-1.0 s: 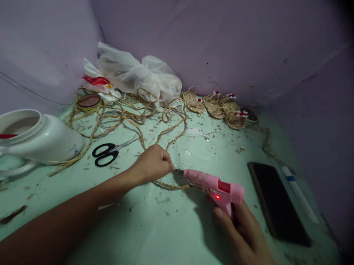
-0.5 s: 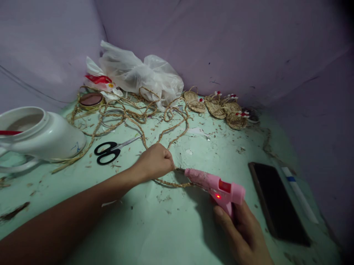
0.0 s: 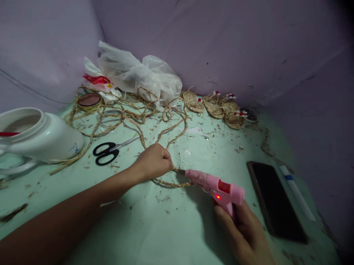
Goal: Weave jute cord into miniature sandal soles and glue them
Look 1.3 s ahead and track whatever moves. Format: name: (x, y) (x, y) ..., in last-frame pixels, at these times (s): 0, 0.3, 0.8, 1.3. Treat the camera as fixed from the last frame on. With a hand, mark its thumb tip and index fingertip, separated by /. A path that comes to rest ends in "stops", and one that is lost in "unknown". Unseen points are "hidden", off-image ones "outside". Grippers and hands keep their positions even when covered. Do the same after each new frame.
pink hot glue gun: (217, 188) (219, 189) (223, 194) (222, 194)
right hand: (217, 206)/(212, 194) (220, 207)/(214, 196) (223, 212)/(218, 200) (222, 212)/(215, 198)

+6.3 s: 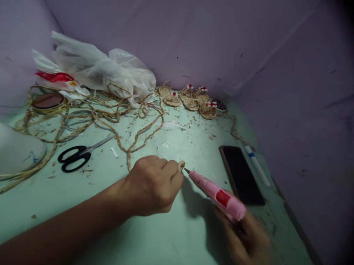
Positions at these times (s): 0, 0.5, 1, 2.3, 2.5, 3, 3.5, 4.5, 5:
pink hot glue gun: (219, 197) (217, 193) (237, 182) (198, 148) stops
braided jute cord: (180, 166) (181, 167) (179, 168) (163, 173) (163, 175) (130, 161) (180, 174) (165, 177) (161, 178)
left hand: (178, 176)/(170, 187) (177, 176)/(169, 187) (171, 178)/(164, 187) (152, 170)/(155, 174) (149, 170)/(158, 168) (175, 176)/(177, 174) (176, 175)/(178, 175) (157, 178)/(159, 175) (153, 177)/(153, 179)
right hand: (220, 212)/(217, 194) (217, 209)/(215, 191) (230, 198)/(229, 190) (188, 174)/(179, 155) (187, 173)/(178, 156) (187, 177)/(180, 158) (189, 177)/(182, 160) (183, 179)/(175, 168) (174, 177)/(167, 170)

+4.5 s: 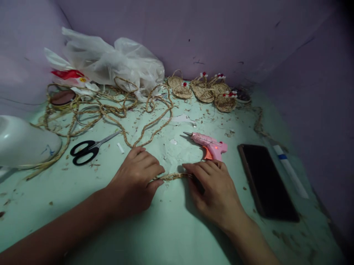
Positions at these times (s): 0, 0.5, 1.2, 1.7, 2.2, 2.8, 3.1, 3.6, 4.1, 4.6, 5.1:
braided jute cord: (171, 177) (166, 177) (167, 176) (169, 176) (169, 176) (171, 175) (170, 176) (167, 175) (165, 176) (162, 175) (160, 175)
left hand: (162, 177)/(164, 174) (158, 176)/(158, 178) (162, 180)/(163, 175) (163, 176)/(165, 175) (166, 179)/(168, 173) (161, 172)/(164, 175) (157, 171)/(164, 174) (160, 171)/(163, 176) (156, 169)/(162, 173) (150, 170)/(162, 169) (151, 171)/(153, 171)
right hand: (191, 180)/(182, 167) (180, 177)/(173, 169) (181, 177)/(176, 170) (181, 175)/(174, 171) (180, 177)/(173, 175) (185, 183)/(181, 174) (190, 181)/(177, 177) (177, 179)/(170, 175) (180, 180)/(172, 174) (186, 181)/(172, 176) (178, 181)/(173, 177)

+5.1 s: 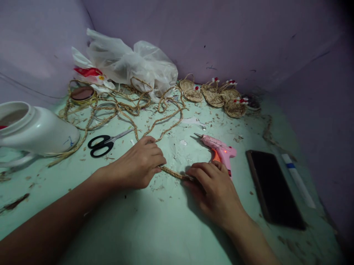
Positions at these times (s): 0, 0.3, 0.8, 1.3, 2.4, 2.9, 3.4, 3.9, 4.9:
braided jute cord: (171, 172) (163, 168) (163, 169) (173, 173) (179, 174) (171, 172) (173, 174) (171, 150) (179, 170)
left hand: (163, 167)/(164, 168) (161, 167)/(159, 171) (159, 166)/(161, 170) (159, 166)/(163, 171) (158, 165)/(164, 170) (160, 167)/(163, 172) (168, 168)/(169, 170) (160, 153)/(158, 156) (172, 174)/(164, 173)
right hand: (188, 179)/(183, 175) (173, 173)/(165, 170) (172, 172)/(166, 172) (193, 178)/(189, 169) (200, 181)/(198, 176) (181, 174)/(176, 175) (181, 176)/(176, 176) (219, 160)/(219, 149) (203, 167)/(197, 163)

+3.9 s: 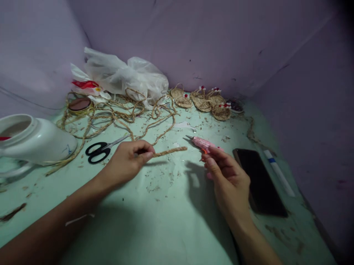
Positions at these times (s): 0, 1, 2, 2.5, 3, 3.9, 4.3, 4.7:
braided jute cord: (165, 152) (172, 170) (171, 179) (170, 185) (170, 187) (167, 183) stops
left hand: (154, 155)/(153, 158) (166, 174)/(160, 174) (165, 179)/(167, 183) (162, 178)/(165, 183) (163, 184)/(167, 183) (153, 175)/(158, 183) (152, 175)/(159, 185) (151, 174)/(157, 181)
right hand: (207, 158)/(207, 148) (192, 164)/(188, 163) (181, 182)/(175, 176) (177, 191)/(177, 196) (176, 189)/(173, 187) (184, 187)/(178, 187) (186, 190)/(180, 192) (188, 191)/(183, 193)

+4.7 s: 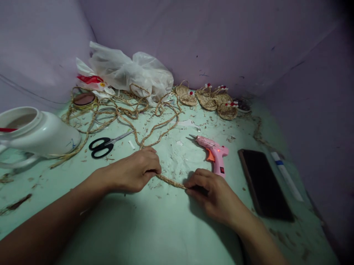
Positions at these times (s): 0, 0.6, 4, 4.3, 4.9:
braided jute cord: (169, 181) (158, 177) hidden (169, 182) (169, 178)
left hand: (153, 171)/(159, 178) (140, 138)/(143, 139) unknown
right hand: (191, 190)/(185, 192) (191, 190)/(186, 192) (203, 164)/(200, 162) (173, 185)/(169, 180) (179, 182)/(169, 180)

